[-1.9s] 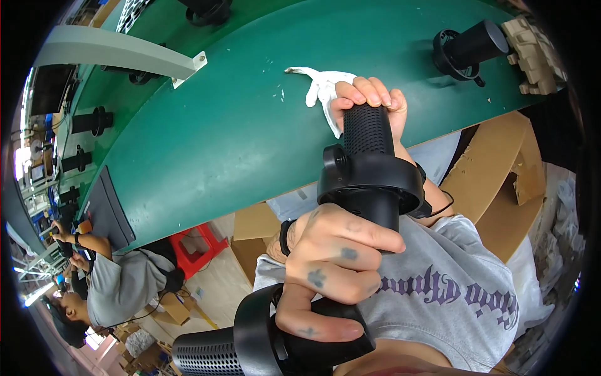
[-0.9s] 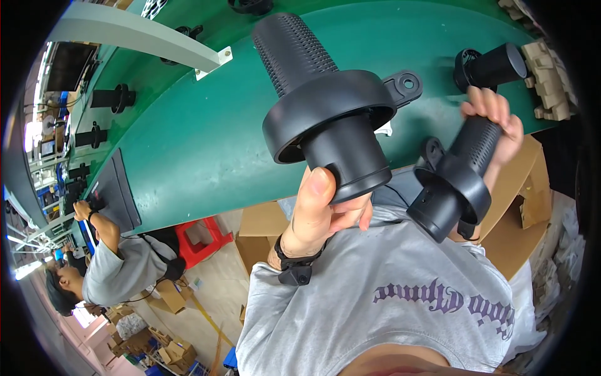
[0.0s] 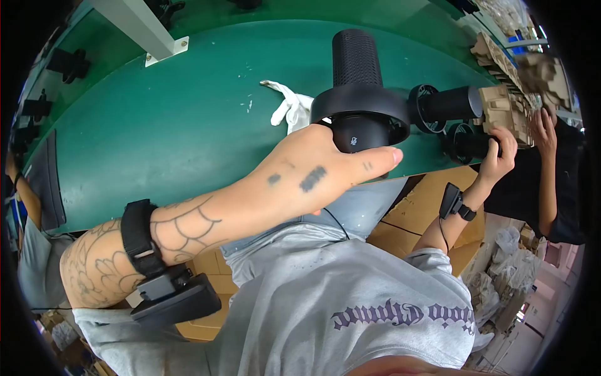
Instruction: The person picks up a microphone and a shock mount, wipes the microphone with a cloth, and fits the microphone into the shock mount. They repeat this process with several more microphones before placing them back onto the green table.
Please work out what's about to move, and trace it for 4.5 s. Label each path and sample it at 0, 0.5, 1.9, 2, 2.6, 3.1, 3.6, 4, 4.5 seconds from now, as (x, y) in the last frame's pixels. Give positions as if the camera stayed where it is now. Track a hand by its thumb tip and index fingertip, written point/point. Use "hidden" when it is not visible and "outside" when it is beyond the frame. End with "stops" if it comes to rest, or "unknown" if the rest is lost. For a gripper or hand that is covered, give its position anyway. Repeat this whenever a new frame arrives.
black microphone with shock mount: (470, 144) (518, 157) (518, 157) (518, 157) hidden hidden hidden hidden hidden
black microphone with shock mount: (360, 99) (401, 100) (444, 48) stops
black microphone with shock mount: (167, 11) (167, 11) outside outside (319, 130) (331, 157) (344, 165) (344, 171) (351, 180)
black microphone with shock mount: outside outside (211, 12) (220, 13) (363, 201) (369, 224) (384, 231) (383, 234) (379, 207)
left hand: (394, 161)/(354, 176) (335, 150)/(322, 109) (239, 87)/(249, 69) (220, 80)/(228, 56) (309, 194)/(266, 103) (307, 226)/(312, 163) (313, 222)/(367, 228) (325, 239)/(354, 260) (332, 247)/(352, 245)
right hand: (496, 137)/(494, 129) (405, 106)/(418, 73) outside outside (395, 111)/(364, 70) (406, 115)/(360, 70) (427, 123)/(361, 73) (424, 125)/(354, 78) (421, 137)/(350, 85)

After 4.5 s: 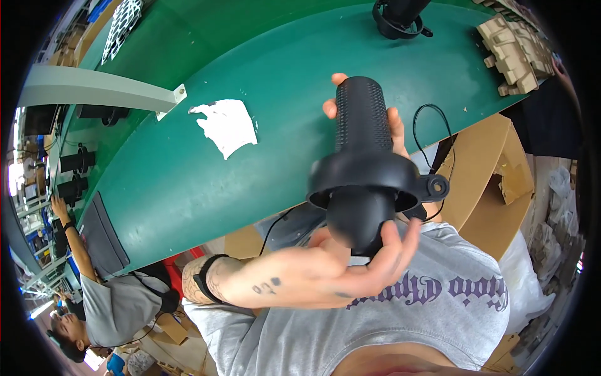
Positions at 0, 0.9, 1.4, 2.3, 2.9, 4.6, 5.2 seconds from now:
black microphone with shock mount: (363, 164) (383, 25) (379, 35) (345, 64) (337, 52) (442, 112) (483, 66)
black microphone with shock mount: (381, 191) (368, 150) (373, 160) (373, 182) (340, 129) (398, 177) (451, 112)
left hand: (347, 233)/(366, 228) (341, 210)/(344, 170) (342, 215)/(391, 220) (351, 245)/(349, 246) (320, 176)/(289, 139) (398, 121)/(386, 102) (361, 232)/(383, 187)
right hand: (411, 108)/(330, 80) (423, 62)/(390, 54) (419, 66)/(385, 54) (400, 74)/(356, 74) (403, 61)/(386, 45) (420, 86)/(409, 57) (459, 45)/(441, 12)

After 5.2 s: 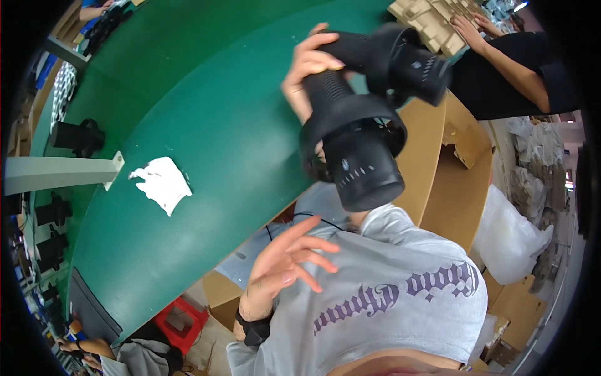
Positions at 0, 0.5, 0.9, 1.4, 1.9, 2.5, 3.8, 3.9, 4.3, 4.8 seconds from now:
black microphone with shock mount: (390, 61) (337, 3) (330, 10) stops
black microphone with shock mount: (350, 136) (378, 33) (384, 45) stops
black microphone with shock mount: (54, 212) (54, 212) (54, 212) (54, 212) (54, 212) (54, 212) (179, 244) (185, 238) (208, 252) (212, 244)
black microphone with shock mount: (80, 137) (80, 137) (80, 137) (80, 137) (80, 137) (80, 137) (288, 218) (291, 221) (302, 227) (307, 232)
left hand: (290, 275)/(309, 220) (201, 250)/(212, 215) (190, 249)/(196, 225) (107, 213)/(109, 207) (111, 207)/(113, 201) (117, 205)/(118, 201) (202, 254)/(149, 223) (225, 252)/(167, 230) (247, 266)/(191, 263) (248, 268)/(235, 268)
right hand: (361, 45)/(334, 15) outside outside (408, 3)/outside (73, 119)/(60, 98) (52, 166)/(32, 190) (267, 161)/(245, 122) (268, 162)/(244, 129) (266, 163)/(232, 140) (266, 157)/(226, 138)

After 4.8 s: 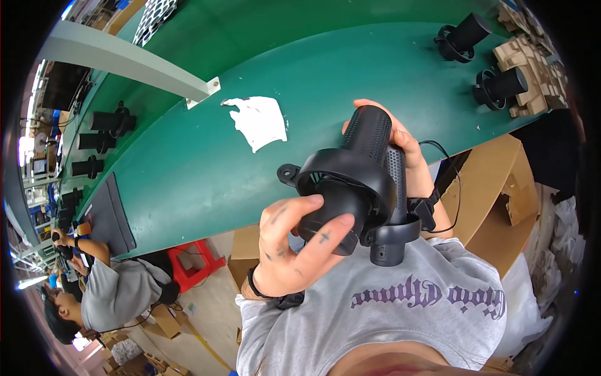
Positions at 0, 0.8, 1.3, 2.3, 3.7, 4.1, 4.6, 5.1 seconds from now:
black microphone with shock mount: (349, 179) (360, 185) (380, 201) (360, 184) (215, 138) stops
black microphone with shock mount: (392, 218) (404, 218) (414, 235) (402, 189) (374, 155) (362, 153) (355, 159) (358, 157)
left hand: (339, 228)/(345, 217) (328, 237)/(346, 243) (332, 251)/(357, 259) (336, 242)/(350, 251) (360, 211)/(335, 159) (341, 196)/(391, 180) (334, 205)/(397, 205) (321, 194)/(399, 205)
right hand: (398, 131)/(353, 102) (408, 126)/(348, 105) (410, 136)/(359, 100) (423, 120)/(369, 71) (432, 66)/(397, 53) (387, 79)/(336, 61) (377, 67)/(322, 76) (387, 70)/(339, 78)

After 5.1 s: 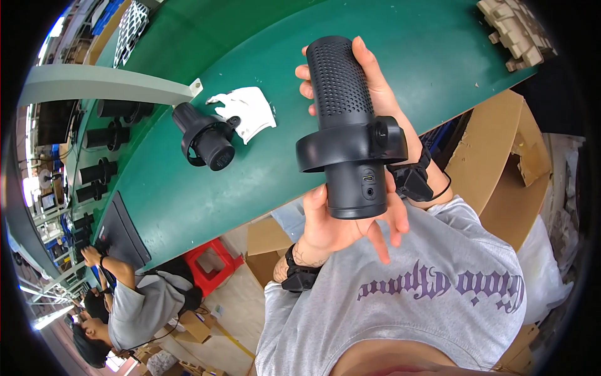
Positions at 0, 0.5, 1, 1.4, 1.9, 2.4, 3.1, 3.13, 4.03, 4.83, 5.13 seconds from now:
black microphone with shock mount: (205, 137) (205, 137) (205, 137) (205, 137) (168, 154) (151, 178) (97, 236) (96, 236) (101, 247) stops
black microphone with shock mount: (347, 132) (343, 126) (430, 39) (423, 41) (423, 41) (423, 41) (423, 41) (423, 41) (423, 41) hidden hidden
white cloth glove: (247, 111) (247, 111) (247, 111) (247, 111) (262, 93) (253, 75) (236, 74) (219, 75) hidden hidden hidden
left hand: (307, 176)/(396, 176) (295, 167)/(396, 169) (204, 154)/(222, 163) (208, 143)/(203, 153) (173, 203)/(194, 147) (141, 239)/(162, 140) (123, 291)/(108, 194) (121, 291)/(103, 197) (121, 282)/(100, 227) (123, 275)/(104, 223) (125, 277)/(104, 227)
right hand: (360, 35)/(312, 54) (348, 31)/(307, 62) (429, 16)/(443, 1) (304, 41)/(293, 34) (241, 69)/(239, 65) (237, 55)/(236, 60) outside/(181, 17) outside/(164, 9) unknown

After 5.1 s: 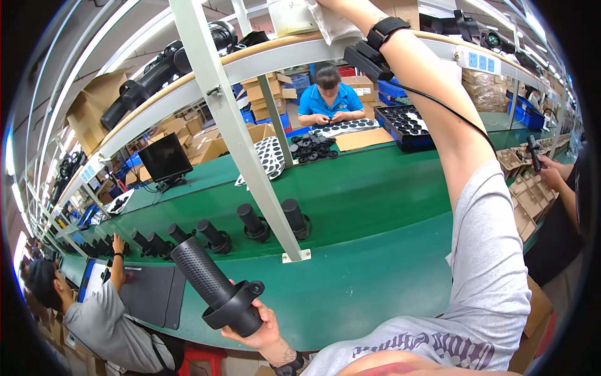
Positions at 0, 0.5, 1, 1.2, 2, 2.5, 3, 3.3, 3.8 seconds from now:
black microphone with shock mount: (222, 290) (222, 289) (224, 287) (232, 281) (322, 243) (331, 249) (330, 259) stops
white cloth glove: (334, 21) (350, 24) (332, 13) (365, 62) (394, 272) (378, 269) (370, 289) (370, 291) (365, 291)
left hand: (218, 321)/(226, 282) (217, 320)/(226, 280) (218, 318)/(230, 278) (221, 315)/(239, 274) (304, 271)/(337, 248) (308, 283)/(348, 252) (295, 299)/(332, 261) (294, 292)/(346, 251) (298, 290)/(345, 257)
right hand: outside outside outside outside/(345, 8) (381, 243)/(369, 245) (384, 271)/(379, 259) (379, 285)/(373, 274) (376, 284)/(372, 269) (373, 288)/(363, 274)

